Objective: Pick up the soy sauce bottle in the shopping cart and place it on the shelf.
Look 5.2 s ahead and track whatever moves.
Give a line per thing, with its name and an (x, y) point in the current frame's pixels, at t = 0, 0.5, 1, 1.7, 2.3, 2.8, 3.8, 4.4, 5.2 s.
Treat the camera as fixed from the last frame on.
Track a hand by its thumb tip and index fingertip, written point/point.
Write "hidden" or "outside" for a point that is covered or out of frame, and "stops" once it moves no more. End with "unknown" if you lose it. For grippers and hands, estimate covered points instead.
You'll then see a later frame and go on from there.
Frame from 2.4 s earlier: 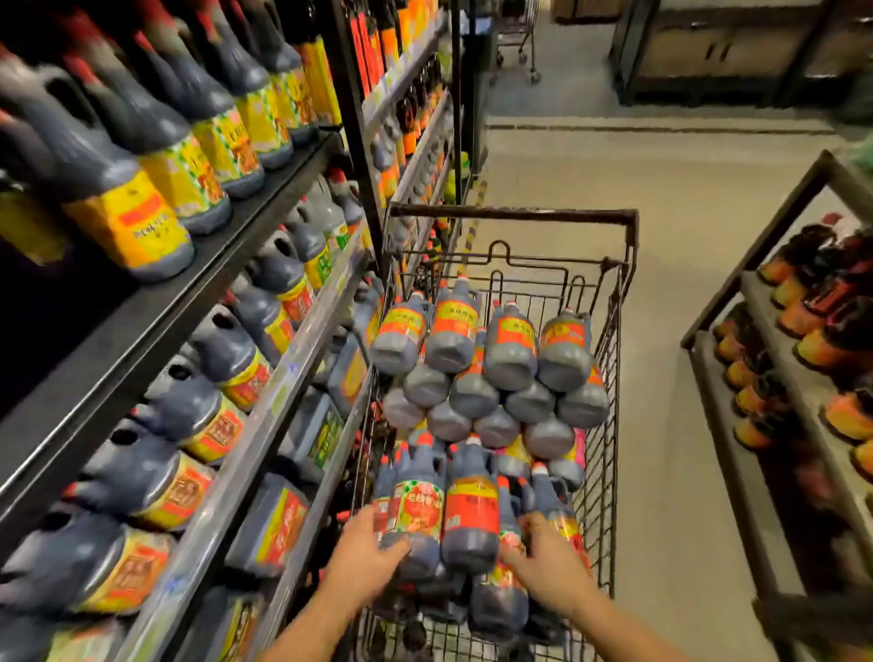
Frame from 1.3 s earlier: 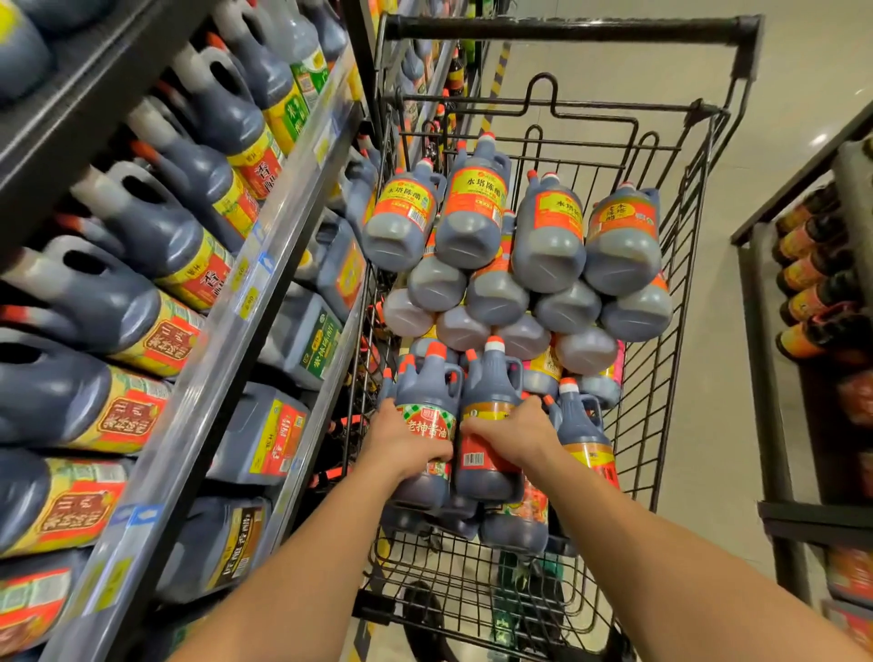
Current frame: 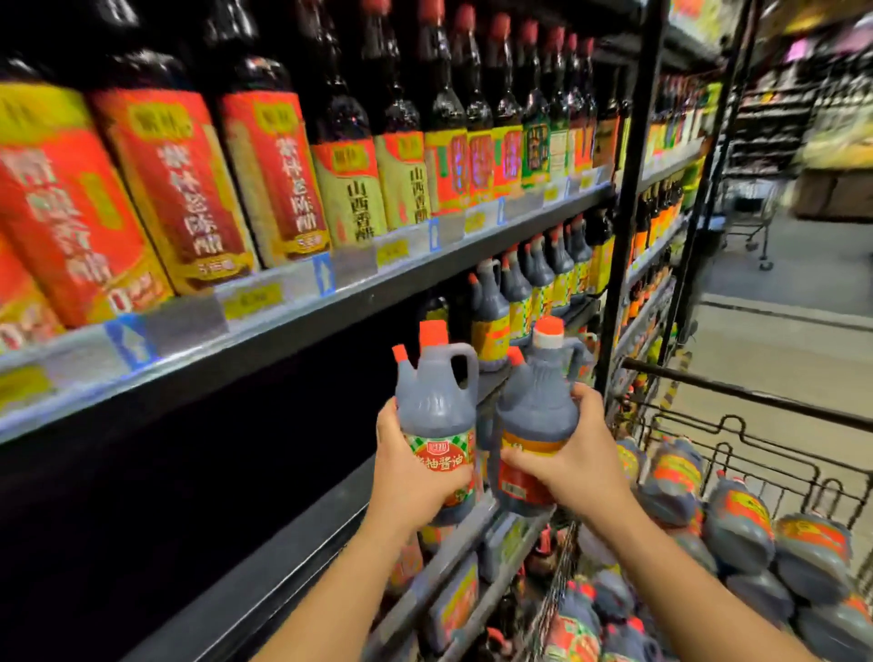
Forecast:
soy sauce jug with green-checked label: (436, 423) (365, 406) (344, 387) (336, 370) stops
soy sauce jug with red and yellow label: (535, 420) (442, 378) (411, 369) (385, 351) (381, 352) (390, 346) stops
left hand: (474, 470)/(415, 401) (399, 441)/(333, 385) (376, 415)/(304, 375) (364, 392)/(302, 367) (359, 384)/(297, 364) (397, 405)/(329, 362) (672, 661)/(624, 607) outside outside
right hand: (501, 452)/(554, 385) (416, 402)/(462, 349) (388, 380)/(427, 341) (370, 363)/(399, 315) (368, 361)/(396, 315) (418, 369)/(452, 325) outside outside outside

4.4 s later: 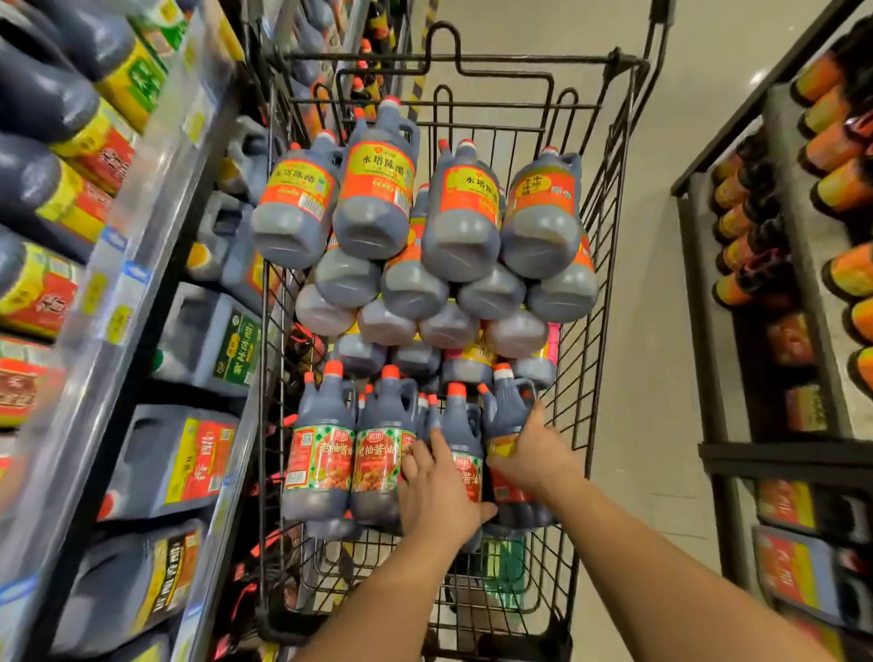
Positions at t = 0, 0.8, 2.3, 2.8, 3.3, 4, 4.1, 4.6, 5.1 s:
right hand: (490, 452)/(539, 397) (488, 443)/(521, 416) unknown

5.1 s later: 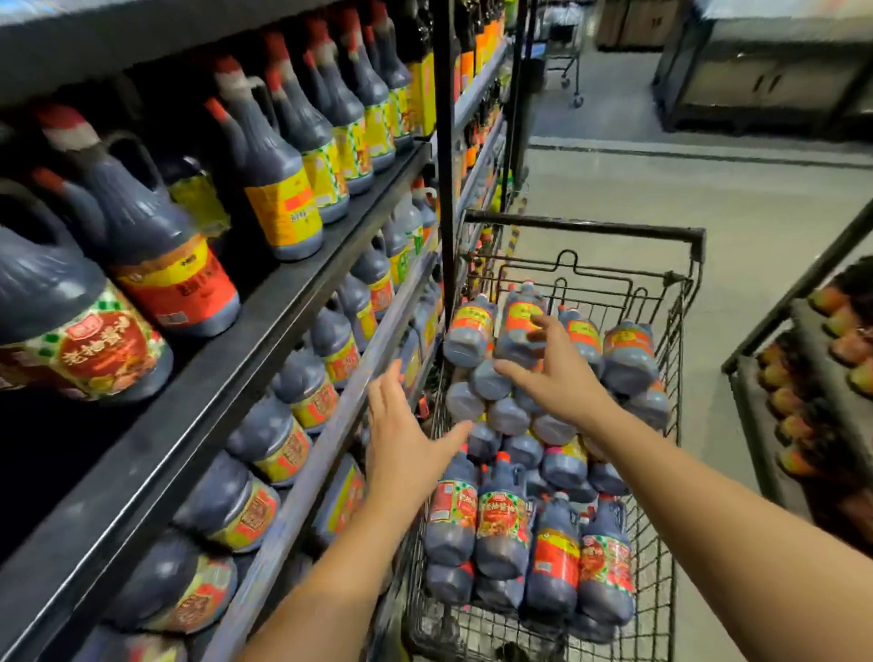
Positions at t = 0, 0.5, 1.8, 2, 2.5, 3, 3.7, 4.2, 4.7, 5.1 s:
soy sauce jug with green-checked label: (452, 508) (452, 508) (455, 517) (459, 513) (468, 446) (348, 352) outside outside outside outside
soy sauce jug with green-checked label: (502, 519) (502, 519) (544, 523) (555, 515) (564, 445) (473, 327) outside outside outside outside
left hand: (471, 417)/(401, 357) (509, 499)/(455, 448) (492, 521)/(438, 477) (493, 522)/(444, 481) (508, 468)/(454, 417) (411, 396)/(312, 326) outside outside outside outside
right hand: (497, 359)/(531, 314) (532, 468)/(548, 444) (531, 532)/(550, 508) (542, 528)/(561, 500) (549, 469)/(574, 429) (447, 378)/(489, 304) outside outside outside outside

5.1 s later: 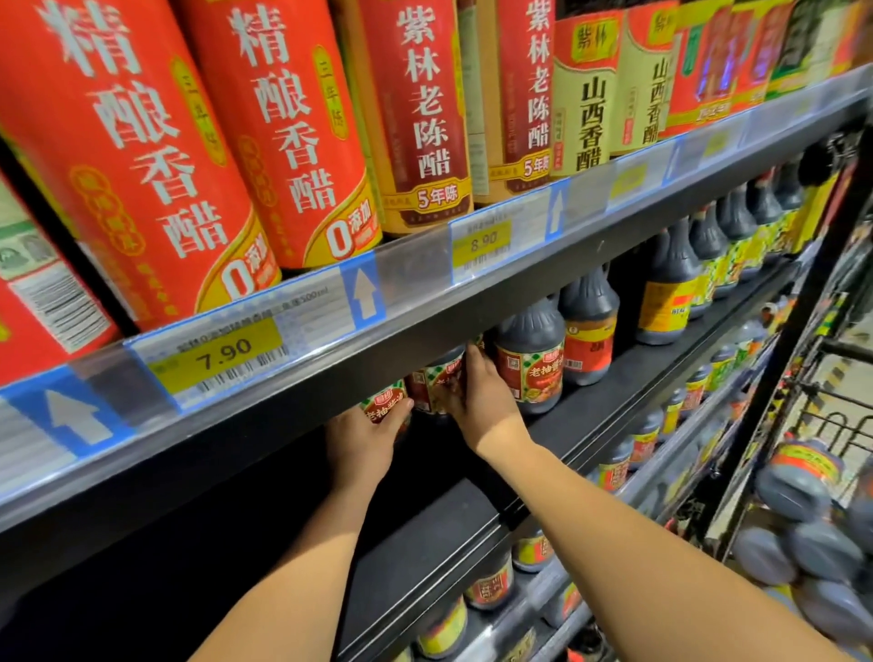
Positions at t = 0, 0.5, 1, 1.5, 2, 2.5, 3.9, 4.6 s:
soy sauce jug with green-checked label: (382, 403) (380, 401) (358, 392) stops
left hand: (411, 407)/(361, 397) (433, 430)/(355, 389) (832, 557)/(751, 482) outside outside outside outside outside
right hand: (448, 388)/(471, 337) (518, 403)/(532, 383) outside outside outside outside outside outside

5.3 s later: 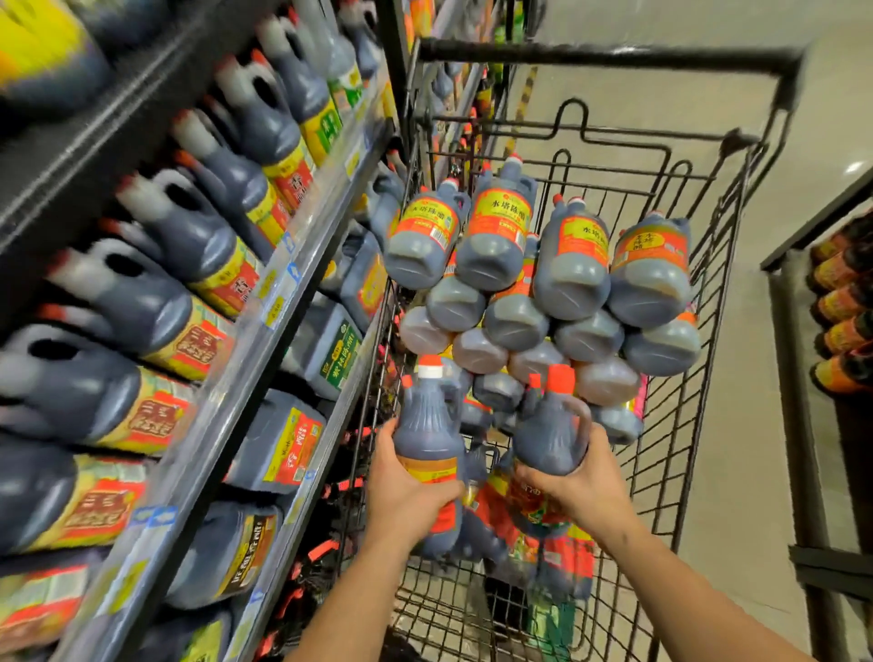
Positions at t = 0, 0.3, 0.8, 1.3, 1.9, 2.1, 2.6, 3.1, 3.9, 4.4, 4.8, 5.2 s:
soy sauce jug with red and yellow label: (430, 457) (303, 452) hidden hidden hidden hidden hidden hidden hidden hidden hidden hidden
soy sauce jug with green-checked label: (548, 450) (493, 401) hidden hidden outside outside outside hidden hidden hidden hidden hidden
left hand: (466, 487)/(409, 417) (392, 476)/(304, 388) unknown
right hand: (516, 474)/(556, 415) (448, 433)/(490, 340) unknown

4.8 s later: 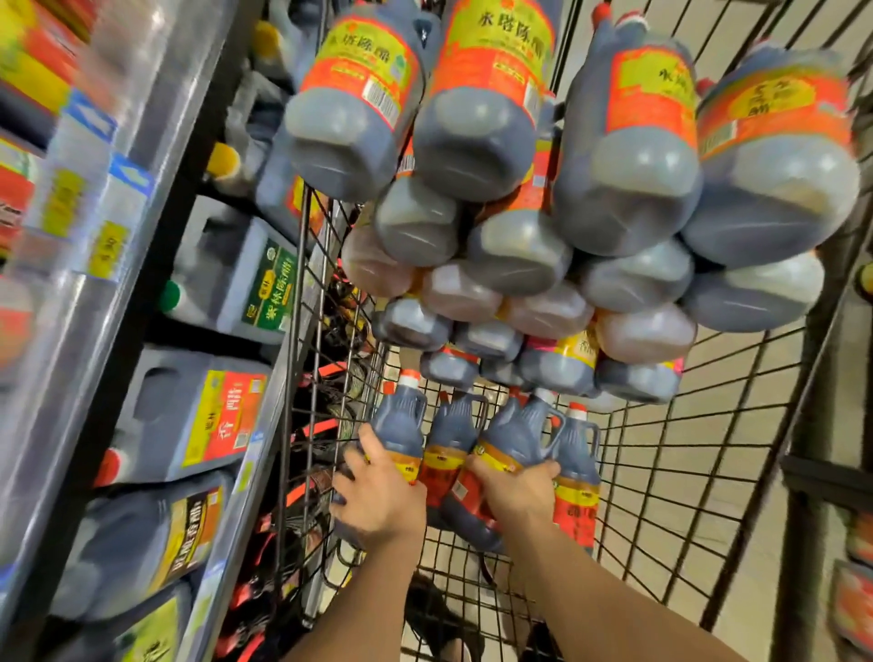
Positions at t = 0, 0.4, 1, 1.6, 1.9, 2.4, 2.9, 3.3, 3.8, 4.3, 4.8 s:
soy sauce jug with red and yellow label: (391, 448) (402, 464) outside hidden hidden hidden hidden hidden hidden hidden hidden
soy sauce jug with red and yellow label: (496, 467) (506, 505) outside hidden hidden hidden hidden hidden hidden hidden hidden
left hand: (423, 482)/(361, 429) (437, 521)/(366, 454) unknown
right hand: (471, 456)/(537, 460) (469, 516)/(529, 485) outside unknown

